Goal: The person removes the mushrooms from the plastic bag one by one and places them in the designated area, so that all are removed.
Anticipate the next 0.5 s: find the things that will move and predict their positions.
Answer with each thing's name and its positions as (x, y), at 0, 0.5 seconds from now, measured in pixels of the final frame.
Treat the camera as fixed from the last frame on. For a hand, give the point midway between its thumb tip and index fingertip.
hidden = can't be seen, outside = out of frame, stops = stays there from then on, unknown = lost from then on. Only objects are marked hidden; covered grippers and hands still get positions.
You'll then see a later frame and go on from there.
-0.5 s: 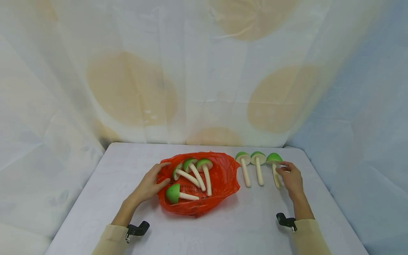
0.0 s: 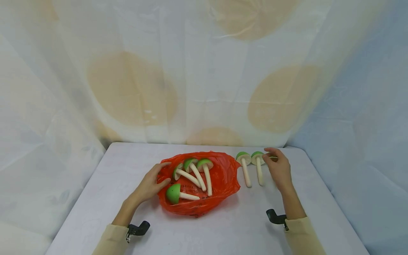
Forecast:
right hand: (265, 152) (238, 151)

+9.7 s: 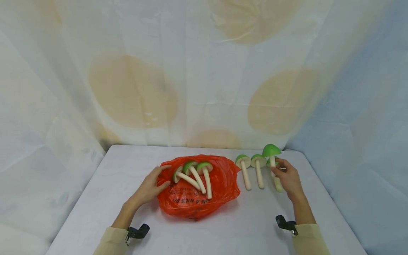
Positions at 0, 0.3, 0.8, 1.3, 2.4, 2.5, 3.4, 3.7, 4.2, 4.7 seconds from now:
short-stemmed green-capped mushroom: (272, 157) (277, 158) (288, 160) (295, 165) (291, 169) stops
right hand: (274, 163) (279, 164) (289, 166) (295, 171) (293, 174) (293, 174) (294, 178) (294, 178) (294, 178) (299, 172)

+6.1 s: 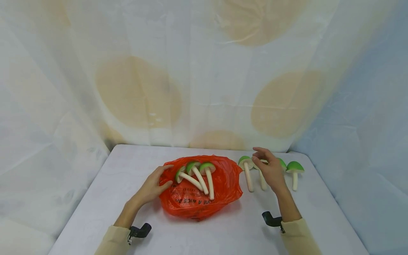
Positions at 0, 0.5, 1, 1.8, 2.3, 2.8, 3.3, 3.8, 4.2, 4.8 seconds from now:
right hand: (253, 153) (232, 161) (221, 171) (213, 180) stops

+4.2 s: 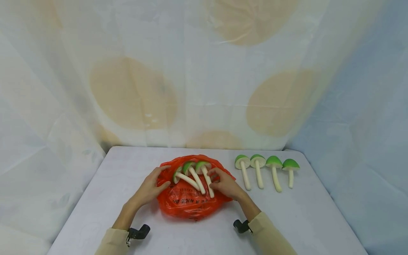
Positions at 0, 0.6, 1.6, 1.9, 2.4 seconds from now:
long-stemmed green-capped mushroom: (207, 176) (205, 174) (204, 168) (203, 168) (209, 165)
right hand: (209, 180) (209, 180) (207, 175) (207, 176) (213, 172)

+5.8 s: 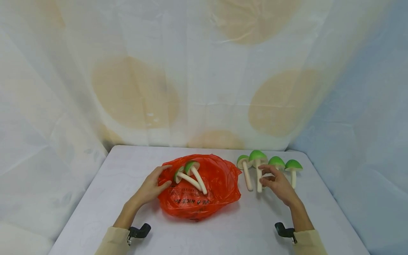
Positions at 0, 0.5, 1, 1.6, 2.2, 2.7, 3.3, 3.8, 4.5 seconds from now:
long-stemmed green-capped mushroom: (258, 167) (259, 172) (258, 175) stops

